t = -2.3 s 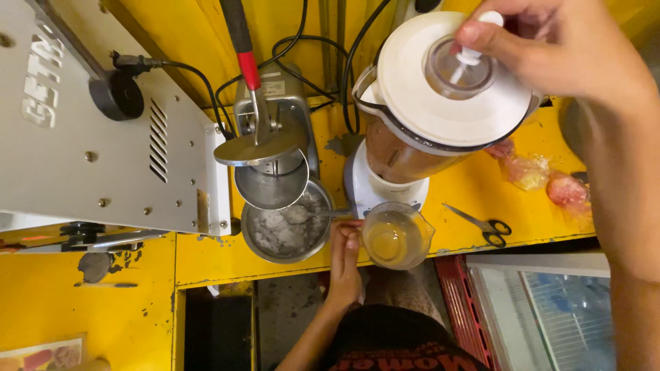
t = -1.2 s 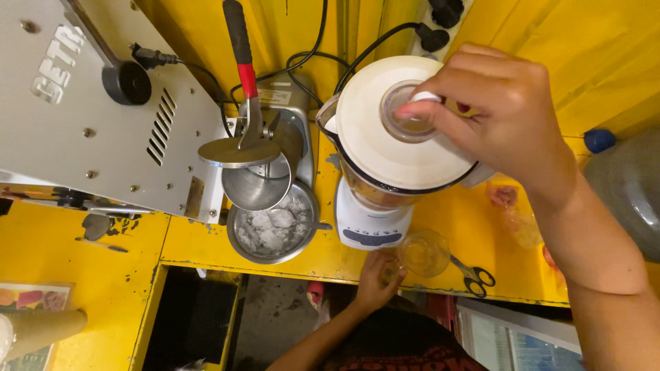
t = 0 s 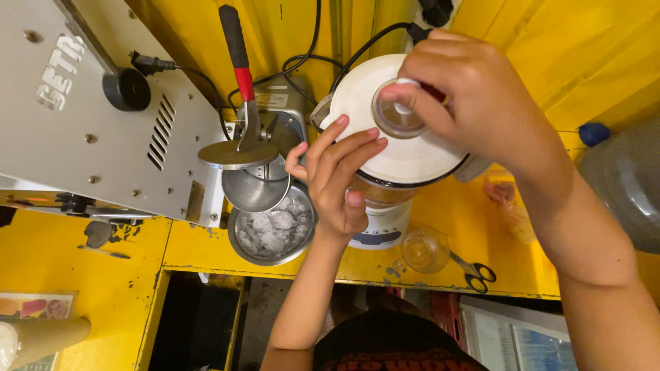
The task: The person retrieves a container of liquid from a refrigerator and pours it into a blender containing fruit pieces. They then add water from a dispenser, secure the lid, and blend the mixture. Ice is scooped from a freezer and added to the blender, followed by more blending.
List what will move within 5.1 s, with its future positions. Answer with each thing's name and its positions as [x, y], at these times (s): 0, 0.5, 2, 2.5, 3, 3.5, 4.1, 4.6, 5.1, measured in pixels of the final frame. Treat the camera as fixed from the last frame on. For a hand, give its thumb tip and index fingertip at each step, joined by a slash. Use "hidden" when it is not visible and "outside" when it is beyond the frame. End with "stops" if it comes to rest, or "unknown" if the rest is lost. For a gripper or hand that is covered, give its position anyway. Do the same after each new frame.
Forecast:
white blender stirring stick: [405, 97] [406, 103] [414, 86] [408, 96] [416, 91] [415, 87] [413, 97] [416, 91] [414, 80]
left hand: [356, 190]/[381, 139] [358, 189]/[383, 139] [363, 189]/[385, 139] [359, 190]/[383, 137] [360, 190]/[385, 139] [362, 191]/[387, 140] [361, 190]/[387, 139] [353, 191]/[385, 139] [328, 197]/[385, 137]
right hand: [393, 92]/[413, 88] [396, 99]/[417, 92] [402, 80]/[421, 84] [396, 91]/[417, 91] [408, 85]/[417, 87] [405, 84]/[421, 86] [400, 88]/[419, 90] [406, 83]/[419, 88] [403, 70]/[420, 81]

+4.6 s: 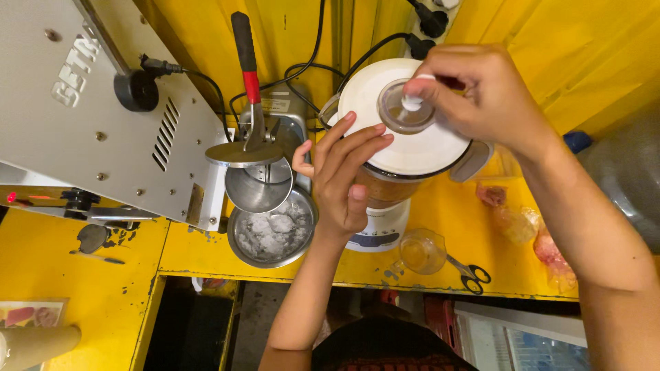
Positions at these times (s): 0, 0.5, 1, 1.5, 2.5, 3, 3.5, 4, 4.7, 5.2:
white blender stirring stick: [416, 94] [414, 84] [414, 81] [420, 81] [415, 92] [416, 94] [418, 91] [418, 92] [413, 96] [408, 98]
left hand: [361, 184]/[387, 138] [338, 188]/[387, 136] [329, 185]/[389, 136] [321, 178]/[389, 139] [309, 157]/[375, 146] [315, 157]/[377, 143] [323, 158]/[381, 141] [325, 161]/[384, 141] [334, 164]/[389, 144] [330, 162]/[386, 143]
right hand: [407, 86]/[418, 91] [403, 75]/[419, 85] [405, 73]/[421, 82] [410, 69]/[427, 80] [408, 78]/[433, 88] [408, 80]/[432, 91] [408, 75]/[429, 87] [414, 79]/[423, 87] [404, 87]/[428, 89] [401, 90]/[424, 90]

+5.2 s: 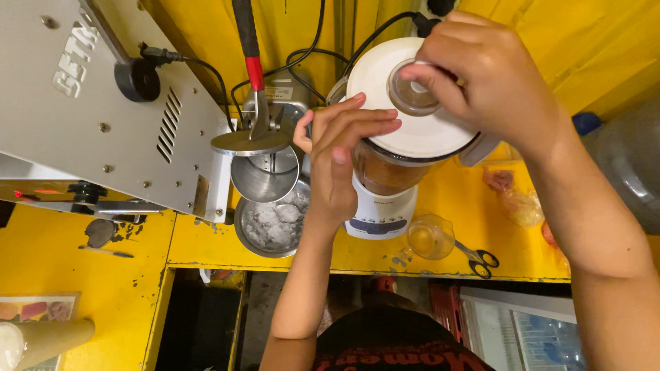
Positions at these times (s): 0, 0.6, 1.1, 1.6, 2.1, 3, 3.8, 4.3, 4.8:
white blender stirring stick: [419, 79] [427, 76] [429, 78] [431, 80] [432, 81] [425, 72] [433, 70] [439, 71] [437, 78]
right hand: [413, 70]/[435, 71] [421, 67]/[435, 71] [421, 68]/[433, 71] [416, 72]/[445, 77] [421, 72]/[446, 79] [412, 63]/[437, 66] [422, 55]/[437, 67] [432, 54]/[437, 69] [436, 67]/[445, 75]

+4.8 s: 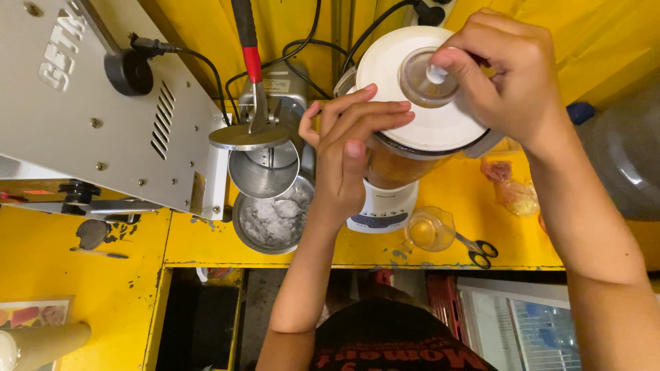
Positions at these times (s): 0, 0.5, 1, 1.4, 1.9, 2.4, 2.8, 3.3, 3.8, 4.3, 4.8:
clear plastic measuring cup: [429, 230] [429, 230] [429, 230] [420, 248] [342, 170] [351, 153] [355, 144] [360, 142] [357, 149] [334, 186] [417, 249]
white blender stirring stick: [440, 68] [439, 67] [439, 68] [472, 46] [470, 42] [460, 49] [460, 50] [462, 48] [461, 48] [430, 63] [435, 60]
white round blender lid: [423, 90] [423, 90] [428, 92] [439, 78] [439, 76] [434, 79] [434, 79] [434, 77] [435, 77] [424, 88] [424, 88]
left hand: [360, 140]/[409, 119] [368, 196]/[386, 155] [421, 252]/[407, 242] [395, 258]/[389, 258] [301, 195]/[291, 211] [309, 151]/[290, 174] [314, 138]/[294, 165] [320, 129]/[290, 159] [314, 133]/[291, 164] [287, 220]/[291, 224] [408, 279]/[384, 259]
right hand: [441, 57]/[450, 65] [433, 60]/[451, 55] [518, 82]/[503, 110] [523, 85]/[502, 97] [525, 81]/[497, 91] [522, 79]/[495, 104] [520, 80]/[496, 102] [521, 80]/[494, 101] [520, 80]/[494, 104] [530, 68]/[503, 70] [438, 66]/[448, 45]

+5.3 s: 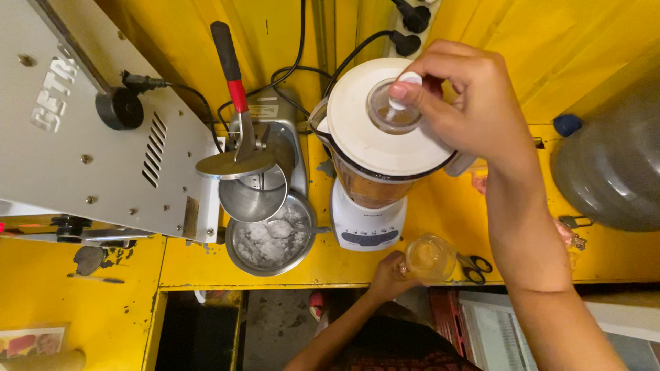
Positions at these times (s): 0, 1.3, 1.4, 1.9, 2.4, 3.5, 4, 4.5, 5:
clear plastic measuring cup: [430, 259] [430, 241] [430, 241] [430, 241] [430, 241] hidden hidden hidden hidden
white blender stirring stick: [404, 91] [421, 91] [421, 91] [421, 91] hidden hidden hidden hidden hidden
left hand: [424, 284]/[406, 268] [221, 273]/[200, 234] [207, 264]/[189, 216] [208, 291]/[194, 247] outside outside outside unknown
right hand: [393, 91]/[403, 83] [239, 250]/[246, 199] [223, 237]/[236, 186] [228, 238]/[230, 186] outside outside outside unknown

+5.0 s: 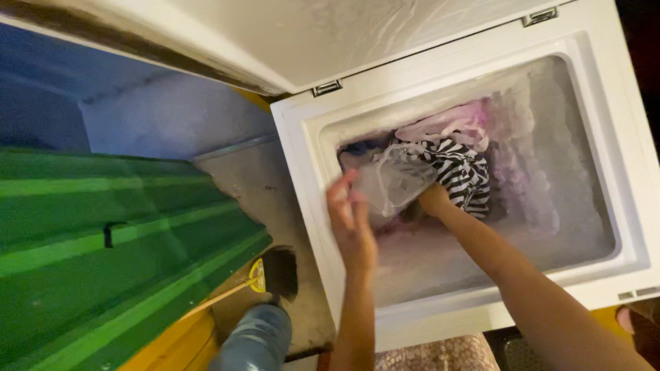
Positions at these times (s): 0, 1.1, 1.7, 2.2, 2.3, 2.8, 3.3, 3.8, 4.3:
metal ice scoop: [406, 173] [417, 174] [392, 197] [406, 184] [400, 182] [402, 200] [423, 181] [483, 224] outside
translucent plastic ice bag: [387, 183] [388, 181] [395, 196] [403, 187] [399, 185] [404, 196] [383, 189] [411, 195] hidden
scoopful of ice cubes: hidden hidden hidden hidden hidden hidden [421, 184] [489, 227] outside
left hand: [356, 205]/[349, 191] [386, 204]/[379, 194] [434, 228]/[425, 207] [436, 207]/[432, 193] [442, 207]/[437, 193] [444, 217]/[436, 202] [398, 208]/[386, 195] [413, 238]/[406, 219] outside
right hand: [419, 197]/[418, 188] [445, 183]/[450, 175] [394, 212]/[395, 209] [441, 214]/[433, 213] [439, 203]/[430, 202] [417, 186]/[416, 184] [454, 193]/[462, 198] [515, 257]/[518, 277] outside

